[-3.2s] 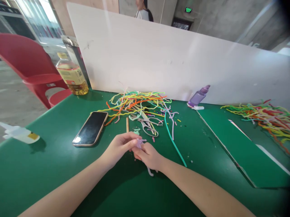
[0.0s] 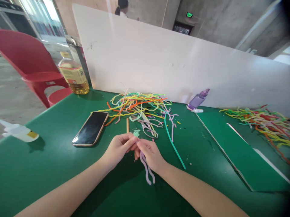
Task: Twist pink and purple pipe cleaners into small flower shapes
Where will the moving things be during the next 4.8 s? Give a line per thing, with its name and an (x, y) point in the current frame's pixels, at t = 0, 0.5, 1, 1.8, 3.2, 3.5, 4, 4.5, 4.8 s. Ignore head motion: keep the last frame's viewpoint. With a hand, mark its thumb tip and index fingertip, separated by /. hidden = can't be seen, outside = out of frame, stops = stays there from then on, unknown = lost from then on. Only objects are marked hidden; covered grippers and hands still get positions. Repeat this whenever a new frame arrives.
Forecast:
right hand: (139, 142)/(134, 152) (137, 144)/(136, 150) (138, 143)/(134, 150) (139, 143)/(128, 153) (138, 142)/(130, 152) (138, 141)/(130, 149) (136, 145)/(135, 156) (137, 146)/(136, 155) (138, 139)/(130, 148)

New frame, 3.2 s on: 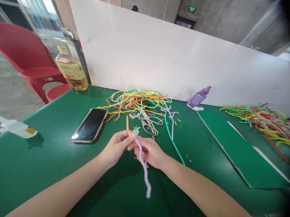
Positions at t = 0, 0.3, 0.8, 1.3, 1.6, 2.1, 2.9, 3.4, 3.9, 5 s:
left hand: (136, 134)/(134, 143) (136, 134)/(133, 142) (136, 136)/(132, 144) (137, 136)/(132, 144) (134, 131)/(132, 139) (136, 134)/(134, 141) (136, 133)/(134, 138) (138, 138)/(135, 142) (139, 137)/(140, 141) (140, 141)/(138, 146)
right hand: (138, 139)/(130, 149) (138, 138)/(130, 146) (136, 142)/(135, 153) (137, 144)/(136, 152) (138, 136)/(130, 145) (135, 142)/(137, 147) (139, 141)/(138, 143) (143, 137)/(139, 137) (143, 135)/(139, 136) (142, 138)/(137, 138)

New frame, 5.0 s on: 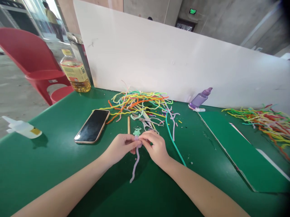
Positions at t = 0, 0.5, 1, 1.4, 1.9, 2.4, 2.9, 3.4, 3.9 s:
left hand: (141, 143)/(139, 147) (138, 136)/(137, 144) (136, 133)/(136, 142) (139, 139)/(138, 148) (140, 139)/(138, 146) (139, 138)/(141, 142) (139, 135)/(139, 139) (139, 135)/(138, 141) (140, 135)/(139, 143)
right hand: (143, 139)/(138, 139) (143, 137)/(141, 135) (139, 142)/(139, 144) (146, 136)/(139, 141) (138, 145)/(138, 151) (141, 142)/(141, 148) (139, 140)/(139, 139) (144, 140)/(141, 136) (143, 140)/(140, 138)

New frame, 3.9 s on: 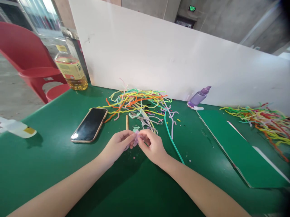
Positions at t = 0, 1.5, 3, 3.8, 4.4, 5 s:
light purple pipe cleaner: (136, 139) (138, 140) (135, 142) (138, 145) (136, 142) (136, 142)
right hand: (141, 139)/(138, 137) (142, 137)/(139, 137) (138, 141)/(137, 142) (139, 139)/(136, 144) (136, 142)/(140, 144) (141, 136)/(139, 146)

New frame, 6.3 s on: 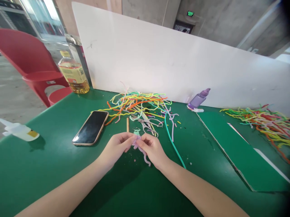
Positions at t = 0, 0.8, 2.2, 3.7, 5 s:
right hand: (138, 140)/(141, 147) (138, 139)/(137, 143) (138, 138)/(139, 145) (137, 141)/(139, 144) (139, 139)/(138, 141)

